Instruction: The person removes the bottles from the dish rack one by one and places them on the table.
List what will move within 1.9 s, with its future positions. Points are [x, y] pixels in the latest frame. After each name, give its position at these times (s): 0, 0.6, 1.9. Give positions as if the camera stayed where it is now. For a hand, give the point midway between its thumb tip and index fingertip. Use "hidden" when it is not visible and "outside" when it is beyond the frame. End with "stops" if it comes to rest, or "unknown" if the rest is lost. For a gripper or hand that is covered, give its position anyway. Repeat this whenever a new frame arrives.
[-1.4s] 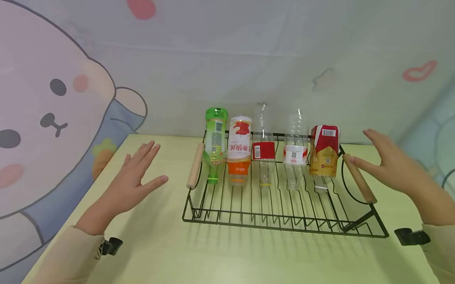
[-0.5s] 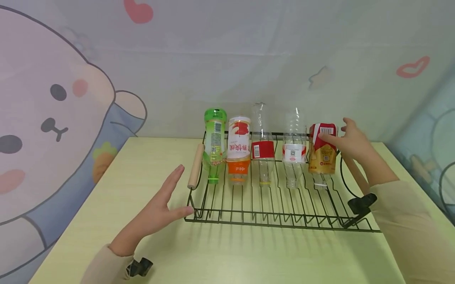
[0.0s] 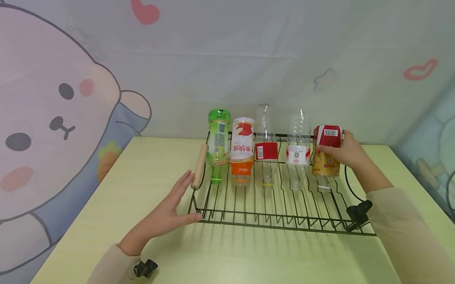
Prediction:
plastic bottle with red and yellow label: [327, 155] [327, 155] [310, 142]
right hand: [323, 138] [321, 141] [298, 125]

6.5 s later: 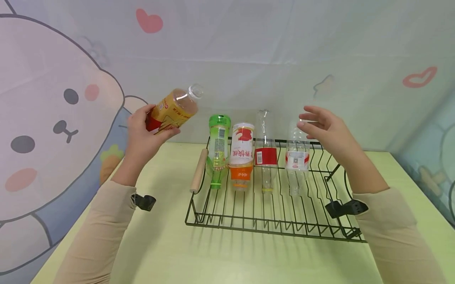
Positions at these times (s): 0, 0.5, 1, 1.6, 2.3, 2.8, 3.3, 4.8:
plastic bottle with red and yellow label: [172, 110] [151, 112] [140, 123] [136, 136] [136, 147] [136, 151] stops
clear bottle with white and red label: [297, 157] [297, 157] [297, 157] [297, 157] [297, 157] [297, 157] [297, 157] [309, 131]
left hand: [171, 120] [152, 120] [145, 126] [141, 137] [140, 147] [140, 151] [140, 153] [127, 122]
right hand: [295, 116] [304, 119] [305, 126] [301, 133] [297, 141] [296, 145] [295, 147] [305, 120]

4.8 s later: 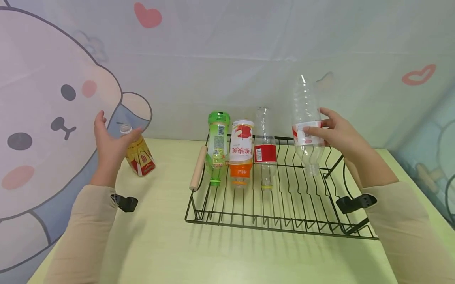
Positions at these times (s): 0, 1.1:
clear bottle with white and red label: [308, 129] [292, 138]
left hand: [127, 120] [202, 120]
right hand: [305, 117] [286, 127]

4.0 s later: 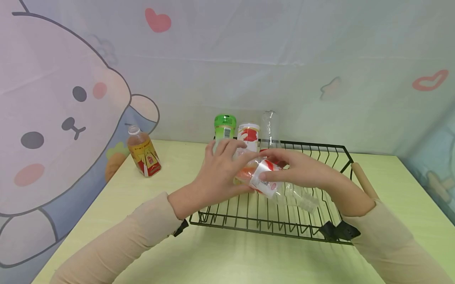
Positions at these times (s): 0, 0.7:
clear bottle with white and red label: [264, 177] [252, 162]
left hand: [254, 171] [240, 157]
right hand: [256, 165] [267, 146]

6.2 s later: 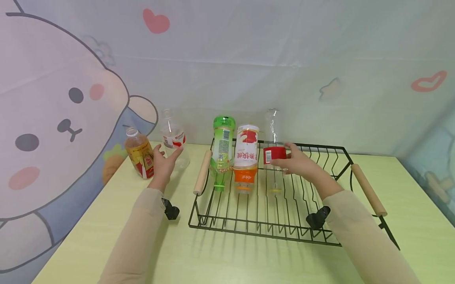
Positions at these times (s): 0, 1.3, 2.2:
clear cola bottle with red label and yellow neck ring: [275, 153] [290, 133] [281, 148]
left hand: [172, 145] [180, 135] [217, 146]
right hand: [273, 151] [289, 132] [282, 145]

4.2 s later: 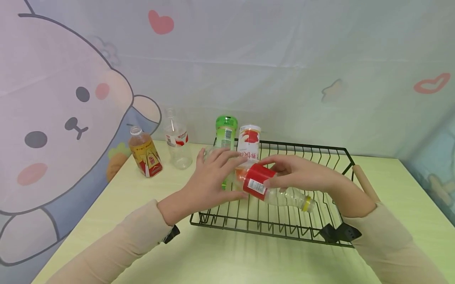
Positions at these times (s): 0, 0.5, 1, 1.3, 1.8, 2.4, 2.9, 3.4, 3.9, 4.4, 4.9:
clear cola bottle with red label and yellow neck ring: [257, 181] [254, 183] [252, 180] [244, 173] [224, 162] [199, 155] [182, 149] [167, 145] [159, 147] [154, 151] [154, 153]
left hand: [244, 175] [242, 177] [241, 174] [235, 168] [217, 162] [194, 158] [180, 154] [168, 153] [162, 155] [159, 157] [159, 158]
right hand: [259, 172] [254, 175] [254, 171] [257, 159] [264, 141] [262, 135] [260, 136] [257, 142] [255, 146] [254, 150] [251, 154]

